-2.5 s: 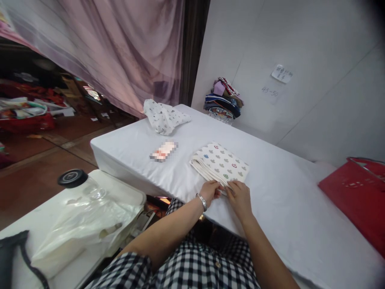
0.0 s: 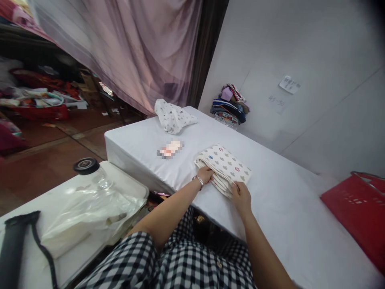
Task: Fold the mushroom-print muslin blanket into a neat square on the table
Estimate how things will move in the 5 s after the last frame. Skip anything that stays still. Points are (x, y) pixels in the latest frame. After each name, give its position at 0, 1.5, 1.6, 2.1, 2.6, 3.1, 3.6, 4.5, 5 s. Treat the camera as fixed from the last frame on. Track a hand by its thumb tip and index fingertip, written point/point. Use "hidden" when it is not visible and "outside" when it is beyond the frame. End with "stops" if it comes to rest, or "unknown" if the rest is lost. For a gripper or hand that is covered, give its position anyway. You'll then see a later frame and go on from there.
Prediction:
left hand: (214, 172)/(216, 171) (223, 180)/(220, 183) (221, 179)/(218, 183) (212, 171)/(213, 170) (201, 161)/(201, 159) (196, 159)/(195, 159) (198, 161)/(202, 155) (204, 162)/(208, 163) (203, 164)/(207, 166)
right hand: (234, 184)/(232, 185) (233, 185)/(230, 185) (231, 187)/(229, 185) (230, 186)/(229, 182) (229, 186)/(227, 183) (228, 190)/(226, 183) (228, 190)/(225, 183) (227, 182)/(223, 175) (223, 183)/(219, 177)

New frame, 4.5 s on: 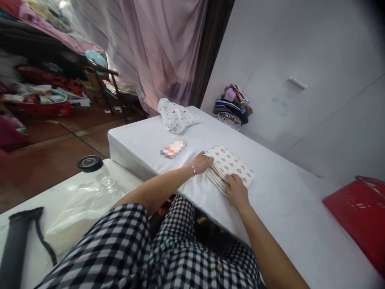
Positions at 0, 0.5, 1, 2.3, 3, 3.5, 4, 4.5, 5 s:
left hand: (207, 162)/(211, 164) (206, 165)/(210, 167) (211, 167)/(210, 169) (210, 171)/(209, 172) (208, 175)/(211, 172) (211, 174)/(215, 173) (210, 175)/(216, 173) stops
right hand: (230, 183)/(226, 176) (226, 184)/(222, 178) (224, 186)/(222, 179) (220, 186)/(220, 179) (223, 190)/(221, 179) (224, 191)/(222, 182) (223, 193)/(221, 183) (227, 193)/(224, 185) (240, 190)/(239, 181)

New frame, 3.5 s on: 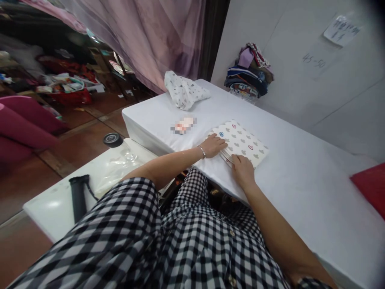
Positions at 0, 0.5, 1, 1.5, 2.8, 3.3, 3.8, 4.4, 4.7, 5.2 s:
mushroom-print muslin blanket: (239, 143) (239, 143) (239, 143) (240, 144) (241, 147) (240, 148) (241, 150) (254, 161) (256, 161) (252, 160)
left hand: (221, 148)/(225, 147) (219, 149)/(227, 147) (220, 149)/(227, 147) (217, 147)/(227, 145) (227, 152)/(229, 151) (218, 150)/(220, 144) (223, 141)/(217, 143) (235, 149)/(234, 153) (240, 152)/(236, 152) (245, 168)/(241, 170)
right hand: (235, 164)/(232, 156) (233, 165)/(232, 156) (238, 166)/(235, 158) (250, 163)/(250, 154) (263, 150)/(278, 147) (259, 157)/(270, 157) (259, 159)/(269, 154) (276, 161)/(283, 158) (274, 161)/(277, 156) (270, 139)/(273, 134)

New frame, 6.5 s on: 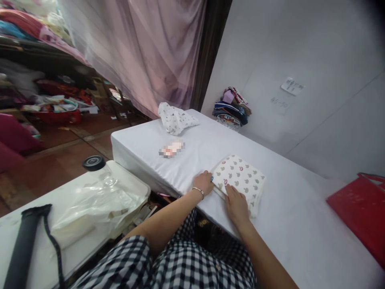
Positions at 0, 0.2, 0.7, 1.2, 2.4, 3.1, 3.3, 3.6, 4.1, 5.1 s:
mushroom-print muslin blanket: (240, 181) (240, 182) (238, 178) (237, 180) (231, 173) (228, 176) (228, 175) (229, 176) (230, 176) (249, 196)
left hand: (211, 181)/(212, 179) (212, 182)/(216, 171) (210, 181)/(216, 173) (210, 178)/(214, 169) (232, 206)/(235, 191) (214, 193)/(227, 187) (216, 189)/(226, 186) (218, 189)/(228, 188) (219, 196)/(229, 190) (234, 191)/(235, 185)
right hand: (229, 195)/(225, 186) (228, 197)/(224, 187) (231, 202)/(233, 188) (259, 209)/(263, 202) (258, 198)/(259, 196) (261, 183)/(264, 181) (260, 178)/(258, 179) (255, 177)/(254, 180) (256, 177)/(257, 177) (243, 149)/(246, 148)

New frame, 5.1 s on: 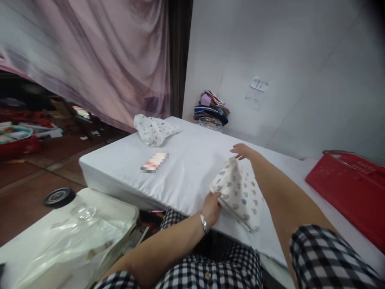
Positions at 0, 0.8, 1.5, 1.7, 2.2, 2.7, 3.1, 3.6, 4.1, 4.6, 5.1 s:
mushroom-print muslin blanket: (238, 193) (230, 193) (233, 191) (232, 191) (232, 191) (231, 190) (230, 191) (230, 192) (232, 190) stops
left hand: (223, 193)/(223, 186) (213, 176)/(212, 178) (213, 177)/(211, 180) (215, 176)/(211, 179) (218, 168)/(216, 172) (227, 165)/(220, 168) (221, 163)/(217, 168) (225, 160)/(220, 163) (219, 175)/(214, 176) (215, 185)/(214, 178) (207, 181)/(207, 178)
right hand: (226, 149)/(229, 148) (248, 191)/(250, 186) (245, 198)/(247, 192) (245, 199)/(247, 193) (244, 199)/(246, 194) (245, 199)/(247, 193) (246, 198)/(249, 191) unknown

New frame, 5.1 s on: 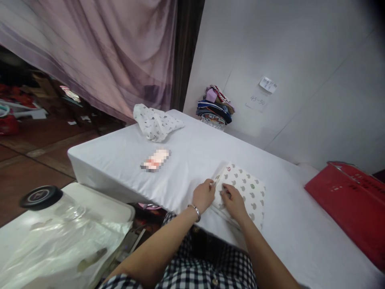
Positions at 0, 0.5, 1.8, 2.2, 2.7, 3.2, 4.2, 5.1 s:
left hand: (213, 185)/(213, 182) (214, 184)/(213, 188) (217, 188)/(218, 196) (218, 191)/(215, 199) (218, 179)/(215, 183) (222, 182)/(218, 184) (220, 179)/(217, 180) (224, 178)/(218, 178)
right hand: (223, 192)/(222, 184) (221, 188)/(221, 183) (217, 204)/(215, 192) (220, 204)/(218, 195) (240, 205)/(242, 198) (240, 205)/(241, 198) (241, 206)/(243, 199) (260, 205)/(266, 202)

